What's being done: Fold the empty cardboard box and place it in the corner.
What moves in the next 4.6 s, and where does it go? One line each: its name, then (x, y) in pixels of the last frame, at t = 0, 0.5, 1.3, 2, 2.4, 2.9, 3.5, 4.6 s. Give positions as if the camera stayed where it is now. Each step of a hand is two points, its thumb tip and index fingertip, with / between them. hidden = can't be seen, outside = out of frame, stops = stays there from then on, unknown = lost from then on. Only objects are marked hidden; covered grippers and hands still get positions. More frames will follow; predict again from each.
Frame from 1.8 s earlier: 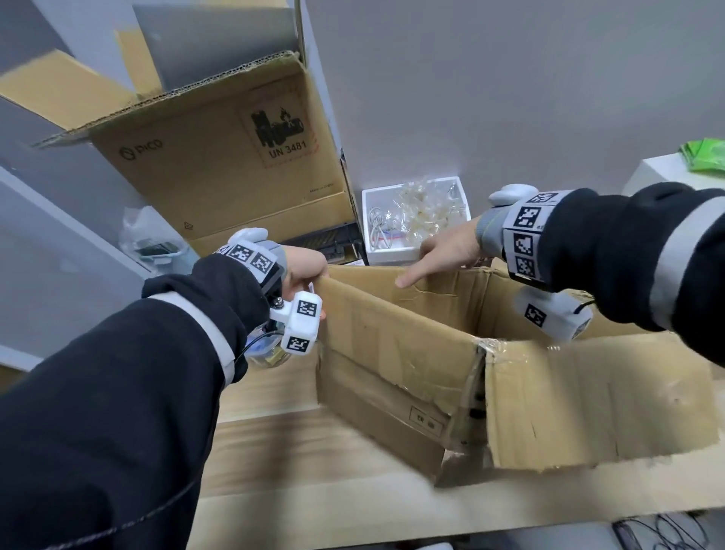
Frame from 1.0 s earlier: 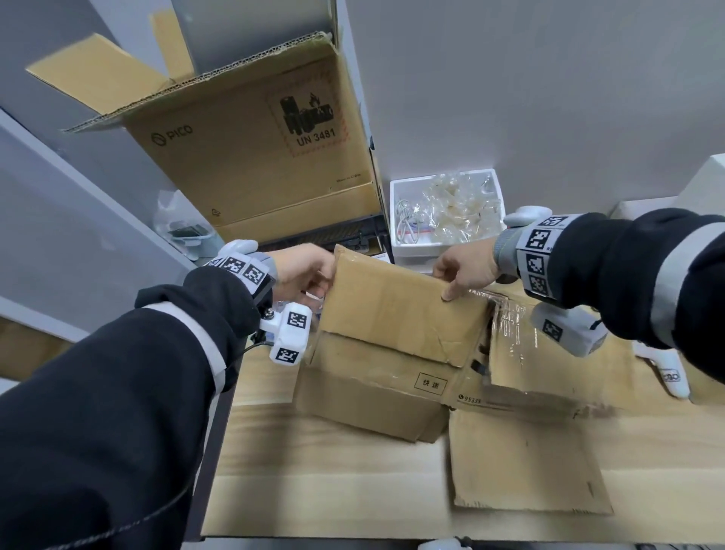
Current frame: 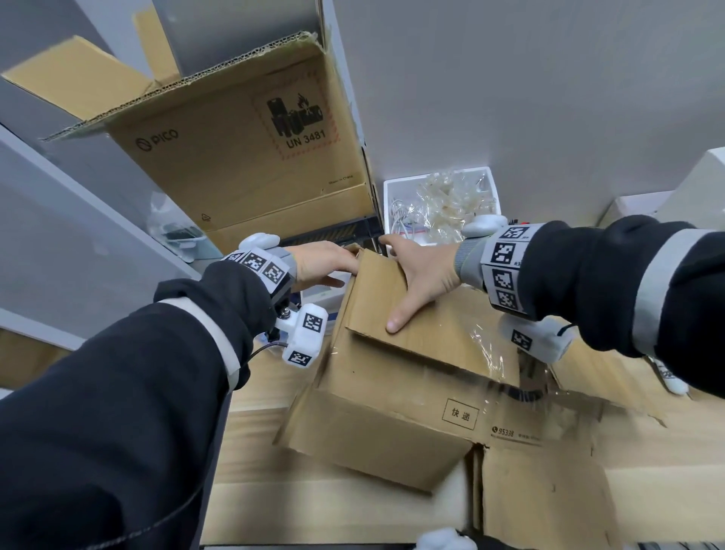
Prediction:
brown SF Express cardboard box: (470, 391) (468, 400) (445, 399) (419, 404) (420, 410) (421, 402) (394, 412) (395, 399)
left hand: (375, 277)/(378, 282) (362, 288)/(369, 290) (344, 315)/(342, 318) (319, 332)/(321, 329) (310, 322)/(318, 316) (310, 325)/(323, 314) (278, 342)/(297, 334) (253, 339)/(280, 331)
right hand: (390, 326)/(384, 239) (381, 339)/(358, 272) (335, 260)/(352, 263) (360, 288)/(386, 264) (395, 375)/(415, 381) (450, 335)/(456, 328) (437, 365)/(449, 327) (457, 350)/(445, 306)

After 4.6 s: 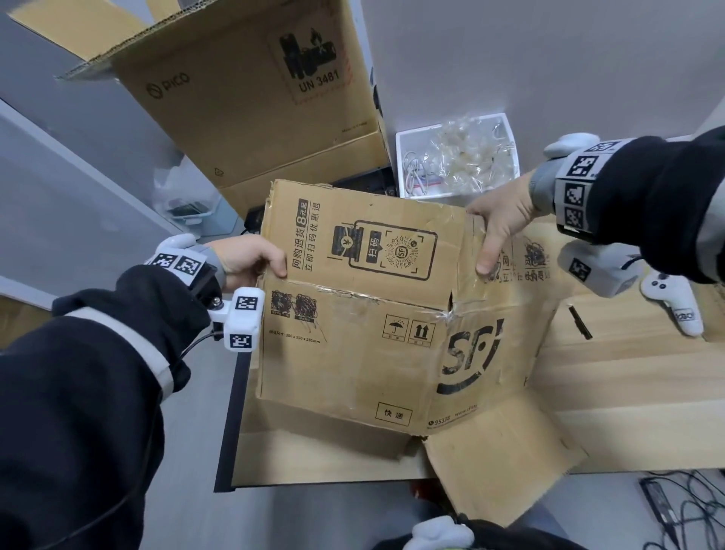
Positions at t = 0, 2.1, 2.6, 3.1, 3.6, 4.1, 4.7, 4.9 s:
brown SF Express cardboard box: (419, 335) (448, 340) (443, 335) (438, 319) (420, 312) (418, 325) (362, 308) (347, 315)
left hand: (279, 280)/(302, 276) (288, 284)/(329, 276) (295, 285)/(327, 278) (286, 275)/(307, 271) (291, 251)/(302, 243) (344, 217)/(349, 231) (382, 253)/(383, 263) (358, 283)/(361, 264)
right hand: (481, 282)/(465, 247) (482, 279)/(486, 280) (492, 301)/(464, 282) (506, 252)/(476, 246) (490, 222)/(454, 228) (448, 229)/(408, 238) (409, 205)/(373, 200) (400, 210)/(368, 199)

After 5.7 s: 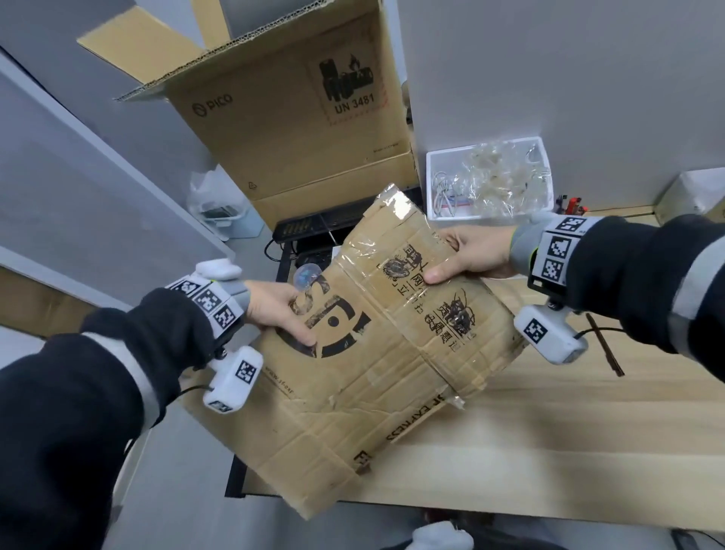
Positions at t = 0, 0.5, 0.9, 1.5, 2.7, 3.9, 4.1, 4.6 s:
brown SF Express cardboard box: (362, 352) (315, 375) (264, 394) (105, 549) outside hidden hidden outside
left hand: (313, 348)/(319, 336) (269, 393)/(273, 374) (224, 424)/(217, 411) outside outside unknown
right hand: (430, 292)/(413, 274) (390, 308)/(386, 295) (318, 324)/(319, 307) (161, 431)/(162, 417) outside outside outside outside

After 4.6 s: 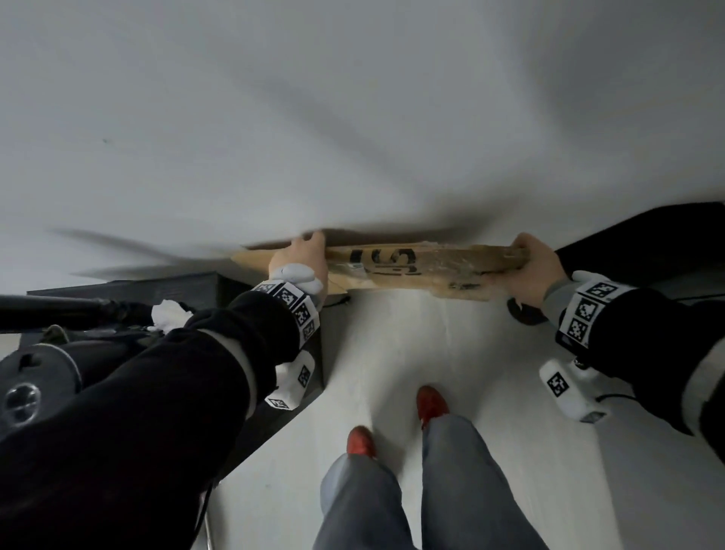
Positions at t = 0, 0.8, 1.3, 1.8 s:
brown SF Express cardboard box: (391, 268) (371, 294) stops
left hand: (307, 276)/(317, 250) (318, 304)/(318, 292) (325, 299)/(323, 291) (338, 308)/(326, 296)
right hand: (479, 275)/(502, 258) (424, 293)/(434, 286) (415, 295)/(423, 282) (422, 299)/(424, 302)

